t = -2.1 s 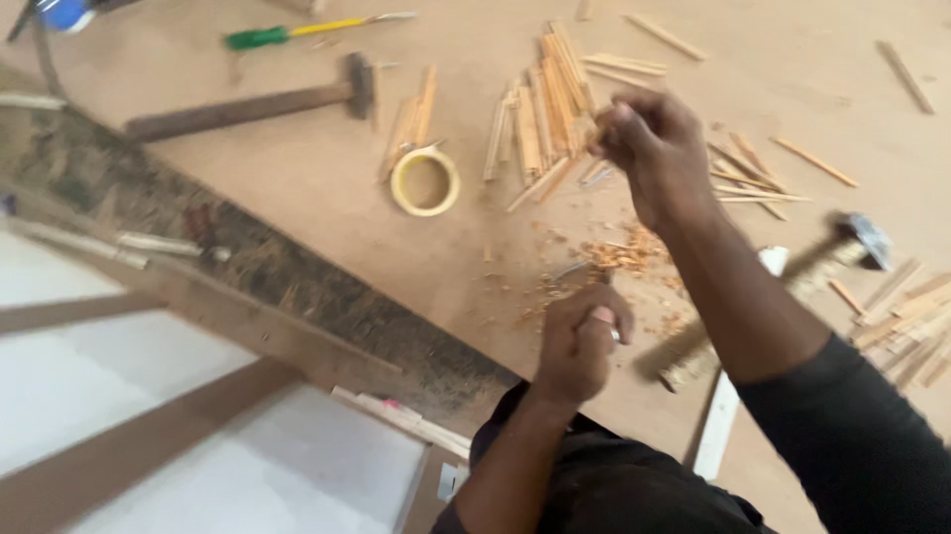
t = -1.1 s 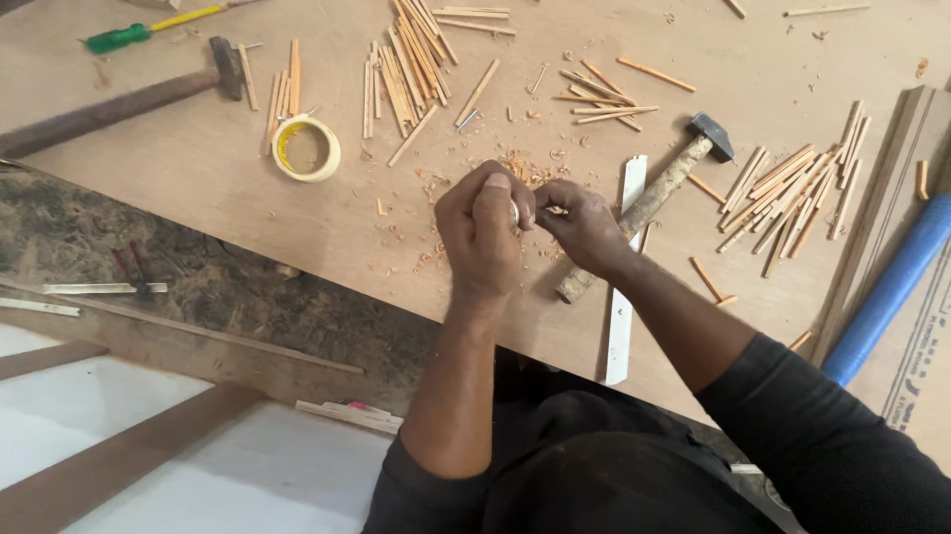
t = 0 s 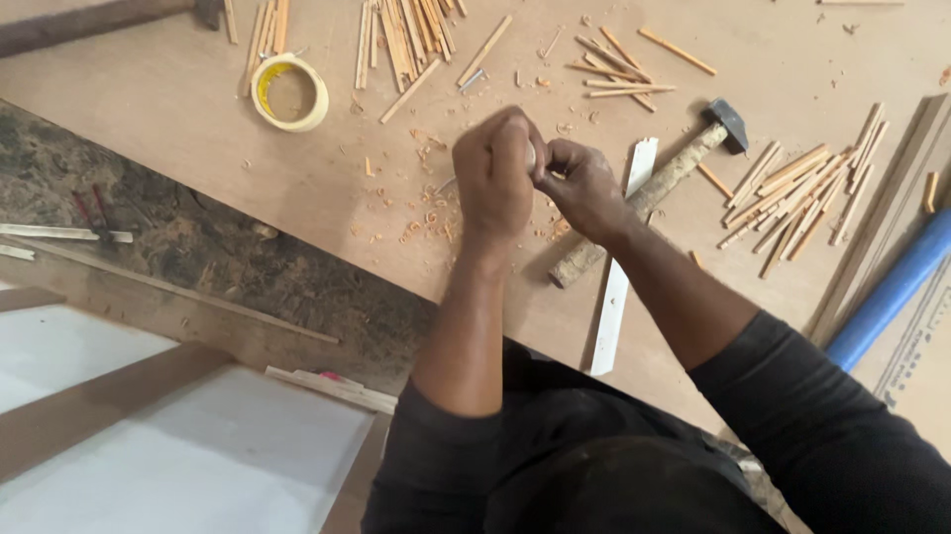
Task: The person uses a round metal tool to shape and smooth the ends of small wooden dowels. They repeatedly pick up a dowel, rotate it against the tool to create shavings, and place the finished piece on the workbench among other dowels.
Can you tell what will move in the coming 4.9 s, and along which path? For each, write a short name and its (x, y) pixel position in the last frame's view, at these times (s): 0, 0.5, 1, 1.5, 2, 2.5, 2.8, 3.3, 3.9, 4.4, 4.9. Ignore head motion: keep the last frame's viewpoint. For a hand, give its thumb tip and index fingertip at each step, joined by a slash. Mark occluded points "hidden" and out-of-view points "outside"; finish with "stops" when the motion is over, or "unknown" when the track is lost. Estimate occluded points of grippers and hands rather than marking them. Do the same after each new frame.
metal chisel with round handle: (530, 156) (500, 156) (528, 142) (525, 152) (536, 139) (522, 127) (521, 150) (525, 149) (483, 163) stops
small wooden dowel: hidden (526, 171) (538, 166) (536, 165) (534, 164) (533, 163) (534, 164) (537, 166) (540, 168) (567, 180) (637, 65)
left hand: (506, 122)/(522, 163) (480, 125)/(502, 160) (495, 95)/(531, 140) (500, 78)/(535, 127) (522, 75)/(547, 125) (497, 97)/(521, 140) (495, 96)/(520, 139) (502, 110)/(523, 152) (455, 131)/(486, 163) (453, 136)/(478, 165) (452, 142)/(476, 167)
right hand: (525, 176)/(528, 176) (537, 166)/(539, 164) (536, 163)/(547, 169) (537, 159)/(543, 164) (530, 165)/(530, 164) (525, 169)/(530, 169) (529, 166)/(533, 164) (529, 161)/(535, 162) (574, 156)/(574, 155) (613, 172)/(607, 168) (670, 49)/(689, 38)

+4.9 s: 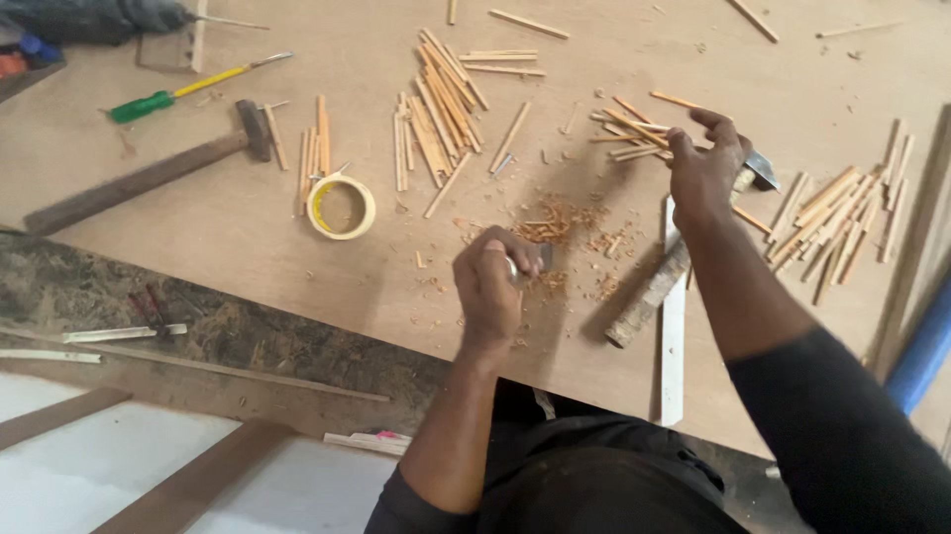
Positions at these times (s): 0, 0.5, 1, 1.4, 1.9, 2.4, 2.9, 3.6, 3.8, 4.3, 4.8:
metal chisel with round handle: (523, 266) (505, 261) (505, 275) (496, 274) (493, 278) (507, 291) (532, 304) (569, 297) (560, 294) (567, 281) (566, 278)
small wooden dowel: hidden hidden hidden (412, 30) (435, 51) (565, 294) (583, 366) (592, 336) (582, 331) hidden hidden
left hand: (496, 247)/(520, 265) (480, 247)/(507, 269) (482, 269)/(507, 285) (472, 272)/(497, 287) (465, 271)/(491, 287) (483, 268)/(503, 291) (517, 272)/(531, 299) (558, 262)/(572, 300) (545, 254)/(561, 292) (561, 247)/(575, 284) (559, 239)/(571, 274)
right hand: (673, 126)/(689, 114) (531, 342)/(541, 342) (480, 107)/(481, 103) (452, 102)/(459, 97) (482, 101)/(490, 95) (595, 267)/(587, 255) (576, 271)/(571, 260) (566, 271)/(568, 264) (567, 268)/(567, 261) (564, 262)/(568, 249) (563, 258)/(566, 252)

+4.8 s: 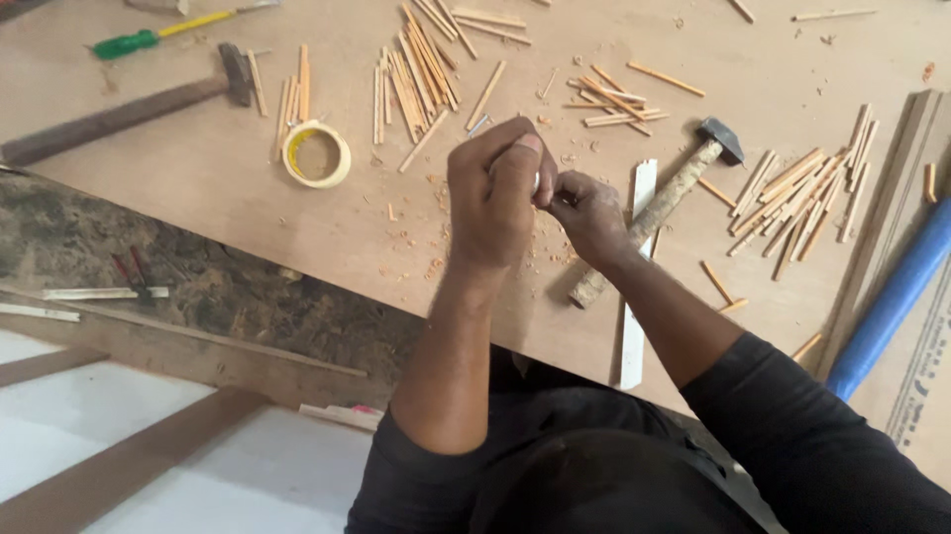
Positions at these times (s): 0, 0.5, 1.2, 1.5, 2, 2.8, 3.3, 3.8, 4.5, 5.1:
metal chisel with round handle: (535, 181) (520, 210) (504, 224) (504, 222) (491, 212) (445, 208) (448, 208) (450, 206) (448, 204) (437, 220)
small wooden dowel: hidden hidden (601, 164) (612, 157) (609, 98) stops
small wooden dowel: hidden hidden hidden hidden hidden hidden hidden hidden (429, 35) (454, 64)
left hand: (528, 137)/(540, 179) (514, 158)/(518, 199) (494, 191)/(506, 223) (494, 189)/(505, 221) (481, 192)/(492, 222) (454, 194)/(471, 219) (455, 200)/(472, 225) (450, 201)/(470, 227) stops
right hand: (541, 199)/(545, 194) (538, 198)/(541, 189) (679, 154)/(676, 152) (689, 147)/(675, 154) (650, 104)/(679, 100) (436, 81)/(446, 74) (428, 48)/(441, 41) (434, 39)/(440, 39) (434, 66)/(445, 67) (462, 69)/(470, 76)

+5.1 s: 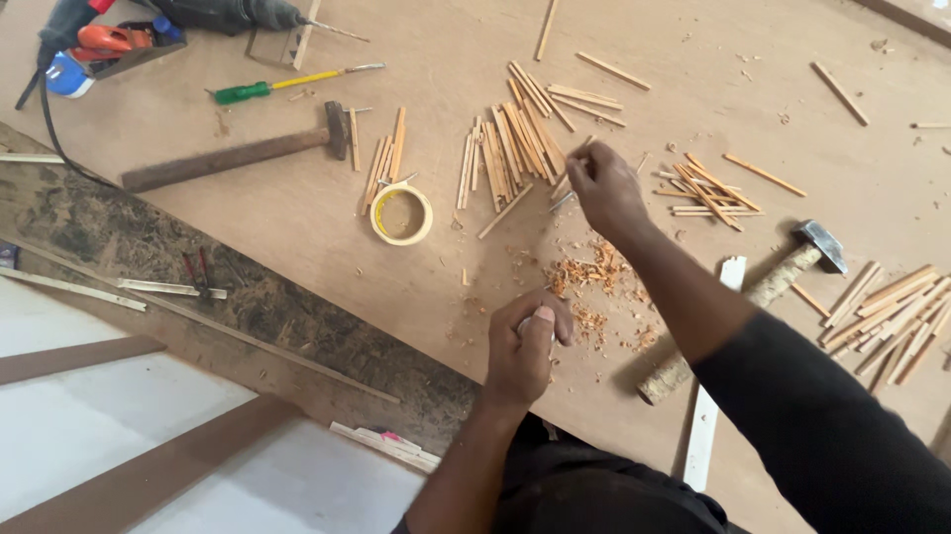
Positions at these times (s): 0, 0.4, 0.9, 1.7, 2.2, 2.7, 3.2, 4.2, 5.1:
metal chisel with round handle: (535, 325) (557, 349) (574, 344) (604, 337) (631, 318) (645, 322) (626, 302) (604, 305) (622, 288)
small wooden dowel: (562, 157) (612, 282) (614, 295) (607, 308) (617, 291) hidden hidden (618, 278) (623, 273)
left hand: (548, 311)/(559, 335) (547, 325)/(560, 347) (557, 319)/(574, 340) (592, 309)/(610, 337) (613, 299)/(634, 333) (633, 289)/(645, 320) (610, 278)/(622, 310) (590, 282)/(603, 308) (614, 252)/(632, 287)
right hand: (570, 164)/(575, 168) (637, 291)/(654, 290) (615, 305)/(609, 277) (622, 305)/(617, 292) (623, 298)/(619, 289) (616, 290)/(624, 282) (612, 290)/(617, 282) (630, 277)/(629, 266) (633, 279)/(633, 268)

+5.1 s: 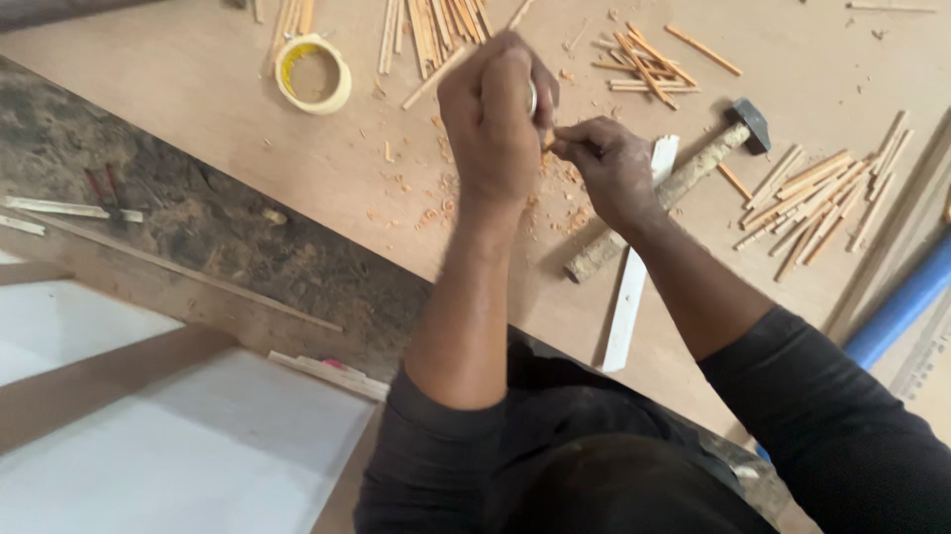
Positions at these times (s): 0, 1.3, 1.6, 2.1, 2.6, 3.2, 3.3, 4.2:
metal chisel with round handle: (532, 99) (567, 101) (562, 108) (554, 92) (548, 109) (534, 118) (532, 112) (511, 142)
left hand: (522, 49)/(543, 98) (547, 56)/(561, 109) (543, 56)/(556, 110) (539, 59)/(554, 107) (537, 59)/(549, 108) (524, 69)/(539, 116) (517, 74)/(533, 119) (493, 106)/(514, 139)
right hand: (559, 148)/(559, 136) (559, 144)/(574, 149) (556, 145)/(564, 137) (549, 147)/(555, 137) (544, 153)/(555, 146) (545, 148)/(552, 139) (549, 145)/(553, 133) (566, 143)/(571, 134)

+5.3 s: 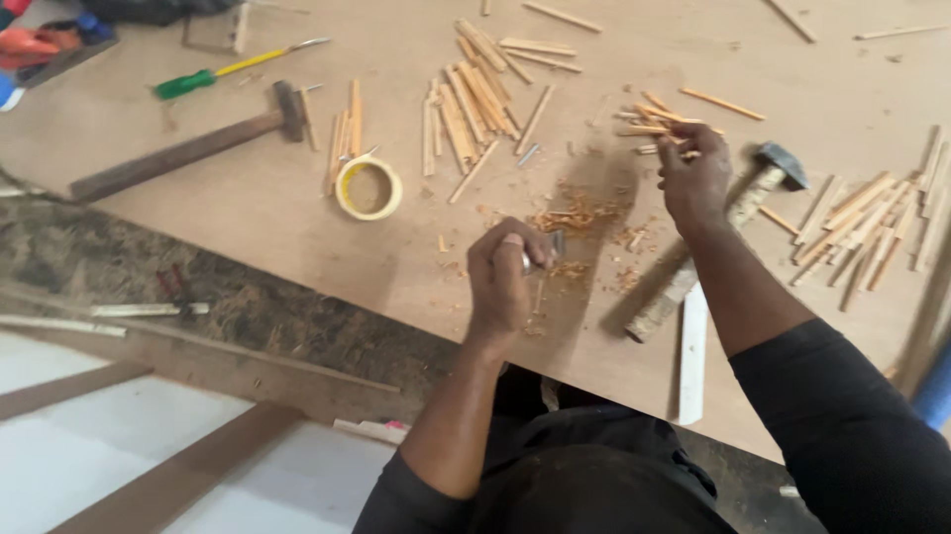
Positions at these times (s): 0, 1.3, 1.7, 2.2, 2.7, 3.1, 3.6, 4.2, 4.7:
metal chisel with round handle: (536, 255) (526, 265) (519, 257) (513, 272) (512, 266) (557, 284) (581, 281) (622, 271) (605, 264)
small wooden dowel: (355, 117) (337, 102) (347, 108) (380, 84) (568, 252) (592, 258) (599, 267) (634, 266) (617, 258)
left hand: (516, 239)/(535, 261) (533, 266)/(551, 278) (523, 268)/(541, 279) (516, 262)/(538, 279) (487, 247)/(510, 267) (540, 262)/(557, 284) (564, 252)/(584, 282) (604, 238)/(626, 270) (581, 236)/(607, 265)
right hand: (660, 140)/(671, 133) (367, 113)/(357, 109) (362, 93)/(352, 94) (426, 96)/(425, 89) (604, 248)/(594, 239) (597, 246)/(598, 224) (609, 251)/(609, 242) (601, 256)/(605, 248) (602, 248)/(606, 242)

